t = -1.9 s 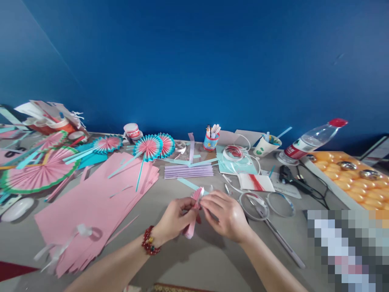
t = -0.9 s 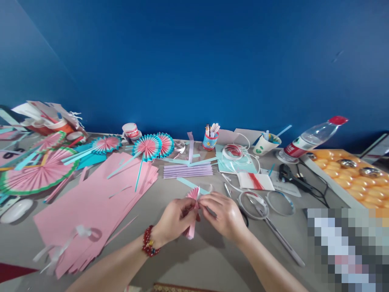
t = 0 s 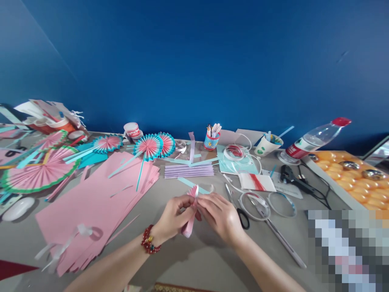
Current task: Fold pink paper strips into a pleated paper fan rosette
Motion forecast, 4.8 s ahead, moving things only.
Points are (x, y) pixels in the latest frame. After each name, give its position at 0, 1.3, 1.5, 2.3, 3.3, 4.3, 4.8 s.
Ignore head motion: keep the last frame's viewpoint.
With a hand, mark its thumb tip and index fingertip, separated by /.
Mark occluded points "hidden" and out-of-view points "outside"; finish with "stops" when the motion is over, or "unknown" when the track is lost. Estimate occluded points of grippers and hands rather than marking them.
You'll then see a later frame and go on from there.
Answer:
left hand: (197, 206)/(199, 215) (192, 214)/(195, 221) (193, 214)/(195, 220) (193, 215)/(194, 219) (198, 209)/(200, 217) (191, 193)/(199, 205) (189, 200)/(201, 201)
right hand: (202, 207)/(195, 205) (205, 206)/(199, 208) (204, 206)/(200, 208) (205, 207)/(200, 209) (233, 183)/(232, 186) (213, 198)/(209, 193) (205, 213)/(201, 209)

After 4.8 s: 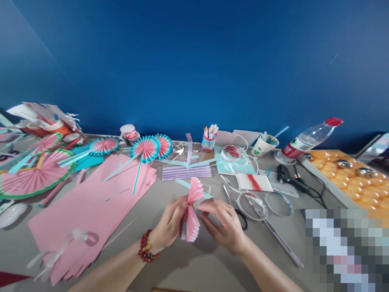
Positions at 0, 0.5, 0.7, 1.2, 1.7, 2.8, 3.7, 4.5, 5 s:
pink pleated paper fan: (191, 208) (196, 207) (197, 207) (197, 207) (199, 210) (196, 222) (203, 204) (203, 208) (201, 203)
left hand: (187, 202)/(199, 203) (192, 204)/(203, 200) (190, 205)/(200, 200) (191, 205)/(203, 204) (194, 208)/(200, 220) (202, 213)/(207, 232) (200, 209)/(200, 209) (200, 211)/(198, 213) (196, 205)/(197, 207)
right hand: (203, 215)/(199, 211) (209, 220)/(206, 207) (207, 223)/(209, 204) (209, 225)/(210, 211) (210, 216)/(212, 214) (207, 210)/(202, 209) (202, 204)/(199, 202) (206, 197)/(203, 206) (210, 195)/(205, 193)

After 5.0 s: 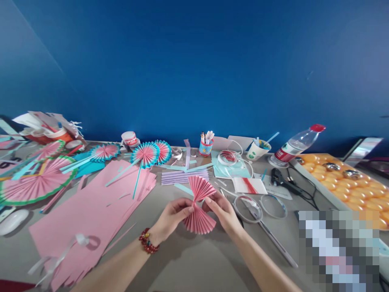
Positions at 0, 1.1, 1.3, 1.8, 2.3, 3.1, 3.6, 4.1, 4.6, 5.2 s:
pink pleated paper fan: (199, 205) (190, 193) (192, 196) (192, 196) (192, 199) (188, 197) (187, 195) (188, 196) (189, 199) (189, 200)
left hand: (194, 207)/(195, 210) (183, 194)/(185, 196) (185, 197)/(188, 199) (186, 196)/(188, 199) (187, 199)/(189, 197) (183, 195)/(183, 196) (182, 194)/(182, 194) (183, 194)/(183, 194) (185, 197)/(185, 199) (184, 196)/(184, 190)
right hand: (206, 197)/(202, 196) (208, 196)/(207, 192) (209, 195)/(211, 185) (209, 196)/(211, 191) (210, 197)/(210, 195) (205, 202)/(203, 198) (204, 207)/(198, 195) (207, 201)/(200, 199) (207, 201)/(200, 198) (207, 202)/(202, 196)

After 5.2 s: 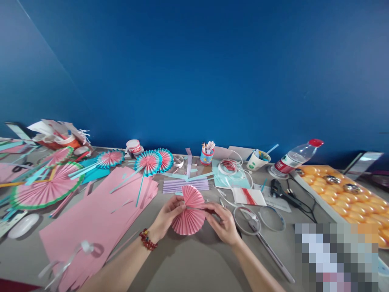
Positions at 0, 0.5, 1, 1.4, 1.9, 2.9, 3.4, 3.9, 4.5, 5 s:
pink pleated paper fan: (189, 210) (189, 211) (183, 211) (182, 210) (180, 213) (186, 216) (185, 214) (188, 211) (190, 208) (189, 207)
white double-sided tape roll: (247, 221) (247, 221) (247, 221) (246, 218) (235, 219) (207, 221) (207, 219) (204, 214) stops
left hand: (185, 206)/(185, 200) (186, 207)/(188, 206) (186, 208)/(188, 209) (185, 209)/(188, 210) (183, 211)/(188, 210) (187, 212)/(184, 212) (185, 211)/(184, 214) (186, 210)/(193, 207) (190, 212)/(189, 214) (190, 212)/(189, 214)
right hand: (207, 214)/(201, 207) (205, 218)/(201, 201) (234, 208)/(234, 211) (243, 225)/(244, 228) unknown

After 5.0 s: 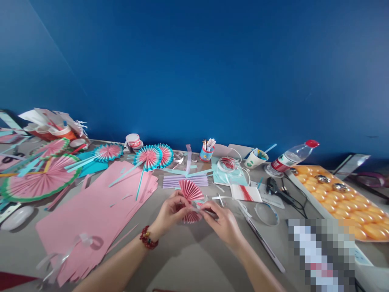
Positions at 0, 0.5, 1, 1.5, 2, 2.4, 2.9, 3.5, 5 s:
pink pleated paper fan: (190, 202) (186, 206) (191, 217) (189, 221) stops
white double-sided tape roll: (203, 207) (215, 199) (223, 202) (232, 204) (241, 206) stops
left hand: (191, 207)/(190, 208) (188, 202)/(191, 197) (194, 213)/(200, 205) (195, 216)/(200, 207) (194, 214)/(200, 206) (194, 214)/(199, 206) (194, 213)/(200, 207) (194, 213)/(199, 206) (193, 214)/(197, 202)
right hand: (203, 211)/(201, 212) (216, 207)/(213, 210) (205, 209)/(205, 209) (202, 207)/(205, 207) (202, 206)/(205, 206) (200, 207)/(203, 205) (199, 206)/(203, 204) (199, 206)/(203, 203) (202, 206)/(198, 201)

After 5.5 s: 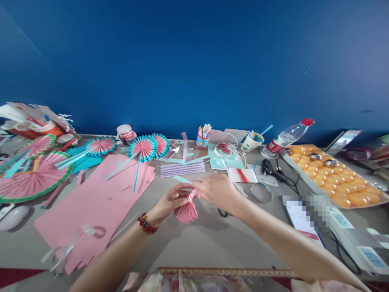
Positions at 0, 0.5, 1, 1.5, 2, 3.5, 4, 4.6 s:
pink pleated paper fan: (187, 204) (186, 205) (185, 205) (185, 205) (185, 205) (181, 220) stops
white double-sided tape roll: (239, 189) (238, 188) (238, 188) (239, 189) (239, 190) (229, 189) stops
left hand: (191, 198)/(196, 188) (191, 199)/(196, 189) (191, 198)/(196, 188) (190, 198)/(195, 188) (192, 199)/(195, 188) (195, 211)/(193, 207) (195, 211)/(195, 206) (195, 211)/(201, 203)
right hand: (201, 192)/(199, 187) (198, 189)/(203, 186) (198, 194)/(200, 189) (198, 191)/(200, 188) (196, 192)/(199, 187) (206, 203)/(205, 197) (210, 201)/(211, 200) (209, 200)/(208, 199)

